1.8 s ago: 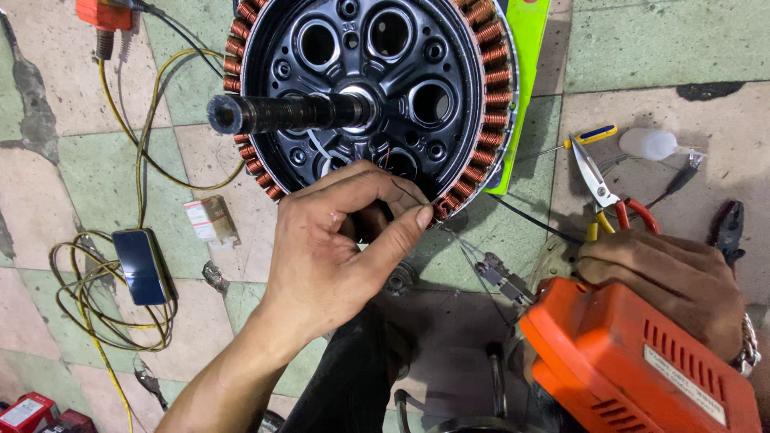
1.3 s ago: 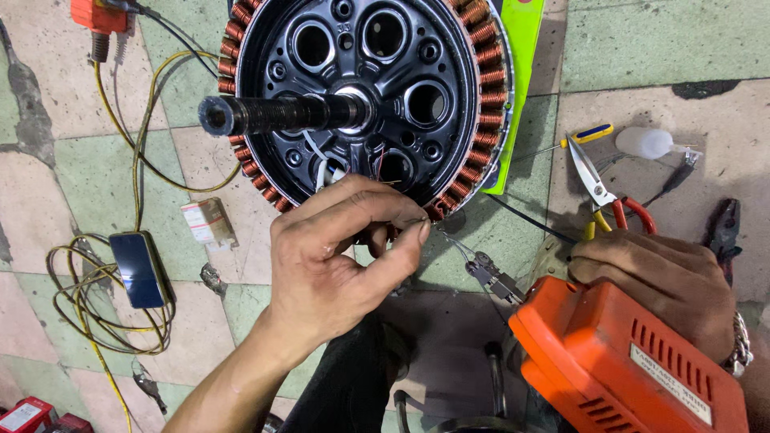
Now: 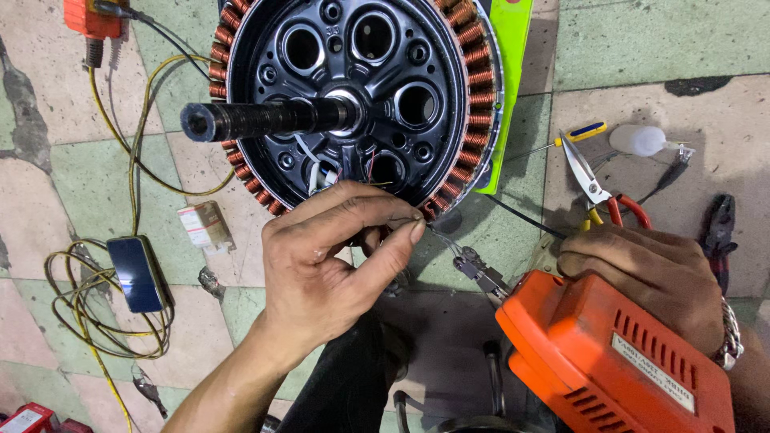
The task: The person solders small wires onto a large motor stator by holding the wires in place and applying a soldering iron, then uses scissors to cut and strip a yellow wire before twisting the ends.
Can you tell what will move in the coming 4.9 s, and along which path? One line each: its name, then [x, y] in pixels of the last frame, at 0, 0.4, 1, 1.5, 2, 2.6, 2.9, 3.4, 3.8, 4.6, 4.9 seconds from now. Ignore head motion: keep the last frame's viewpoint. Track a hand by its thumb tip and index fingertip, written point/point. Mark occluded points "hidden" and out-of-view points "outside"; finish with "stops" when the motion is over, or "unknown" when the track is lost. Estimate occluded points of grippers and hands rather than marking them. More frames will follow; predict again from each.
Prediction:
orange soldering gun: [599, 346] [599, 346] [602, 348] [607, 355] [607, 356] [611, 353] [606, 375] [512, 372] [468, 283] [439, 302] [439, 302]
left hand: [417, 231]/[415, 211] [414, 230]/[414, 212] [414, 230]/[414, 211] [414, 230]/[414, 211] [413, 228]/[413, 209] [415, 223]/[416, 204] [389, 272]/[380, 240] [268, 304]/[277, 302] [290, 299]/[287, 286] [342, 268]/[325, 241] [363, 250]/[350, 232]
right hand: [573, 301]/[574, 265] [576, 302]/[573, 264] [577, 308]/[576, 269] [582, 305]/[576, 272] [584, 304]/[584, 278] [570, 322]/[576, 279] [571, 340]/[576, 297] [529, 320]/[514, 287] [509, 264]/[484, 236] [464, 285]/[454, 282] [443, 262]/[449, 207]

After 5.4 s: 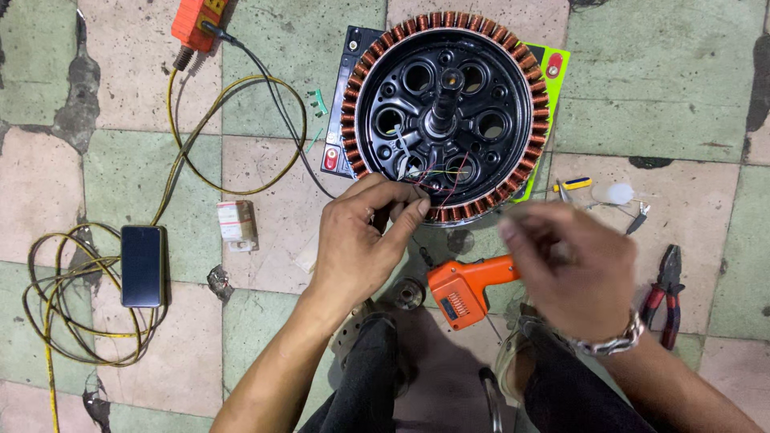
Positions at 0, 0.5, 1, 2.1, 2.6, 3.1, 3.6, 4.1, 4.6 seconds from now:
scissors with red and yellow handles: [564, 196] [564, 196] [564, 196] [564, 196] [564, 196] [564, 196] [564, 196] [556, 256] [570, 336]
coil of yellow wire: hidden hidden hidden outside outside outside [634, 183] [569, 164] [560, 167]
left hand: [422, 207]/[418, 201] [437, 229]/[429, 206] [432, 222]/[425, 212] [611, 168]/[611, 127] [618, 160]/[620, 114] unknown
right hand: [506, 220]/[510, 208] [458, 265]/[457, 218] [455, 276]/[449, 238] outside [744, 5]/[738, 11] outside [655, 227]/[639, 209] [572, 298]/[588, 265] [569, 375]/[568, 351]

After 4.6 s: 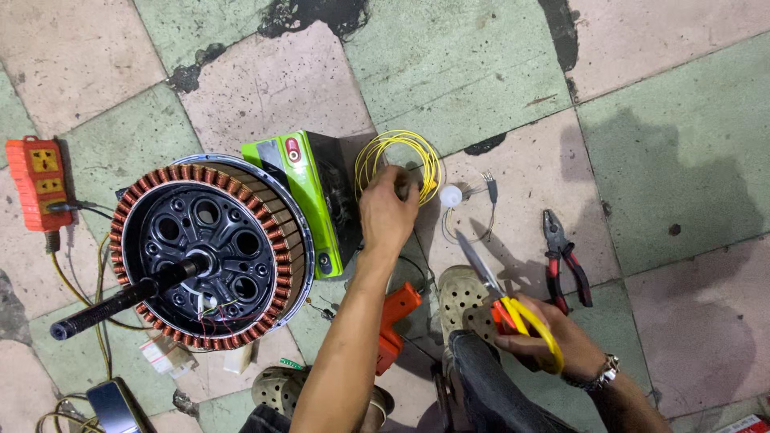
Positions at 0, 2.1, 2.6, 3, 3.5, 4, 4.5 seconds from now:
scissors with red and yellow handles: [500, 296] [695, 188] [631, 223] [586, 247] [536, 274] [517, 275] [585, 317]
coil of yellow wire: [398, 168] [398, 255] [395, 257] [412, 279] [439, 259] [440, 252] [430, 227]
left hand: [414, 184]/[405, 175] [410, 288]/[407, 273] [410, 306]/[403, 293] [393, 294]/[406, 268] [424, 289]/[427, 266] [421, 273]/[427, 248] [403, 236]/[399, 215]
right hand: [500, 339]/[508, 307] [662, 166]/[680, 148] unknown

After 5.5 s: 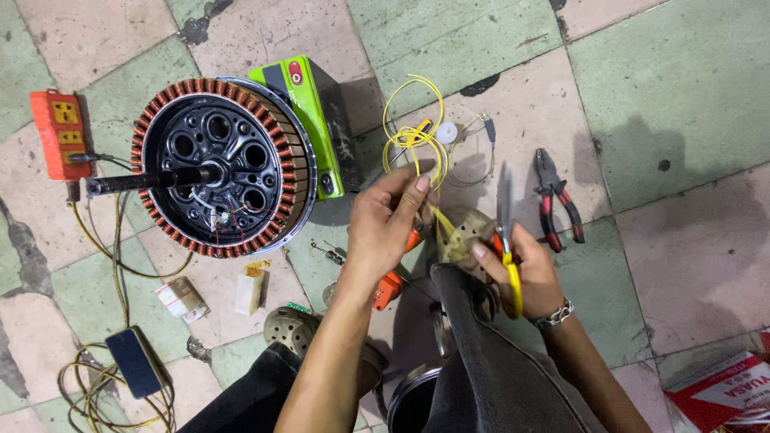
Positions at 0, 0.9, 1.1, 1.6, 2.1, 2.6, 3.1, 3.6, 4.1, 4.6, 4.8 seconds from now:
scissors with red and yellow handles: [505, 243] [481, 218] [476, 215] [458, 227] [367, 204] [336, 188] [333, 193] [330, 195] [327, 197] [329, 193] [322, 197]
coil of yellow wire: [415, 150] [415, 141] [410, 130] stops
short piece of yellow wire sleeve: hidden [451, 176] [446, 176] [363, 205] [270, 238] [260, 209] [266, 202] [258, 203] [258, 204] [275, 218] [280, 221]
left hand: [425, 179]/[433, 169] [439, 194]/[433, 188] [422, 192]/[404, 161] [418, 201]/[410, 188] [247, 275]/[241, 260] [200, 223]/[184, 211] [212, 216]/[194, 203] [208, 214]/[186, 201] [210, 212]/[185, 196] [230, 220]/[216, 204] [240, 221]/[210, 196]
right hand: [477, 256]/[482, 247] [466, 233]/[486, 206] [466, 231]/[486, 205] [451, 242]/[462, 216] [346, 239]/[351, 209] [314, 228]/[319, 197] [312, 229]/[318, 196] [308, 230]/[319, 204] [306, 231]/[317, 204] [312, 228]/[319, 202] [306, 227]/[309, 199]

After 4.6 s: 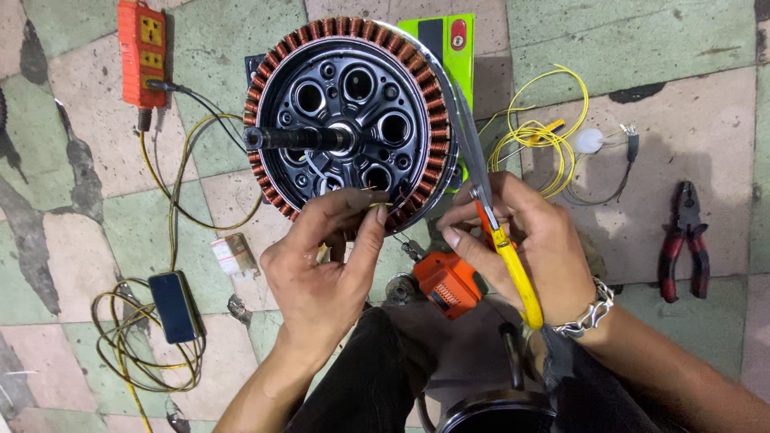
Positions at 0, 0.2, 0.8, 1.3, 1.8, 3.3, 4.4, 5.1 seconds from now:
scissors with red and yellow handles: [482, 200] [479, 204] [482, 206] [481, 204] [526, 190] [586, 236] [579, 244] [572, 240]
coil of yellow wire: [540, 137] [540, 137] [540, 137] [540, 137] [540, 137] [549, 156] [575, 139] [560, 127]
short piece of yellow wire sleeve: [379, 206] [384, 208] [397, 217] [403, 216] stops
short piece of yellow wire sleeve: hidden hidden hidden hidden hidden hidden [582, 177] [548, 187]
left hand: [381, 211]/[369, 189] [385, 213]/[358, 176] [401, 221]/[391, 208] [405, 222]/[395, 197] [397, 230]/[367, 187] [508, 138]/[508, 136] [556, 188]/[553, 180] [574, 190]/[554, 147]
right hand: [450, 235]/[465, 206] [449, 234]/[460, 201] [453, 236]/[468, 205] [453, 236]/[470, 211] [487, 222]/[496, 203] [560, 249]/[560, 247] [560, 250]/[579, 244] [559, 257]/[579, 233]

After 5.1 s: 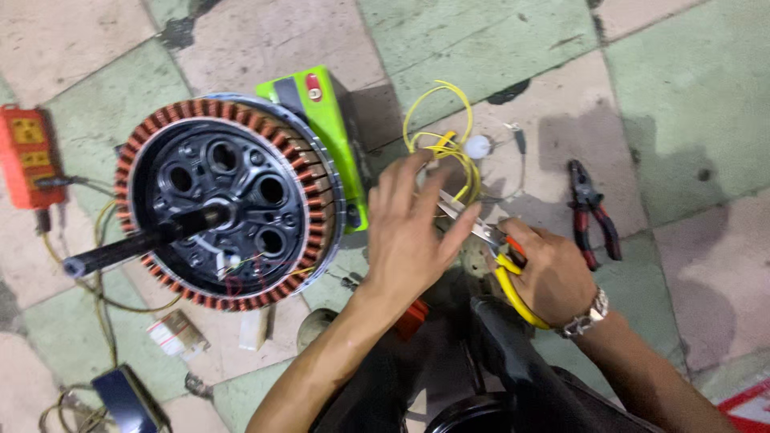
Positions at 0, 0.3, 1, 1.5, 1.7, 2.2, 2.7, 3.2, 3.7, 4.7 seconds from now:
scissors with red and yellow handles: [496, 239] [499, 248] [422, 238] [304, 223] [305, 224] [305, 228] [322, 222] [364, 195] [365, 189] [416, 227]
short piece of yellow wire sleeve: [462, 192] [417, 204] [233, 251] [243, 254] [247, 250] [249, 249] [267, 261] [282, 270] [294, 270] hidden
left hand: [468, 204]/[440, 166] [467, 215]/[460, 201] [234, 260]/[233, 248] [235, 259]/[245, 247] [235, 253]/[251, 244] [239, 253]/[254, 246] [266, 278]/[257, 264] [285, 279]/[273, 265] [296, 282]/[285, 275] [293, 281]/[285, 270]
right hand: [488, 259]/[501, 231] [485, 263]/[493, 241] [384, 280]/[394, 237] [281, 271]/[276, 232] [278, 276]/[266, 205] [280, 275]/[263, 184] [303, 262]/[282, 194] [326, 239]/[315, 189] [333, 231]/[321, 190] [405, 253]/[417, 225]

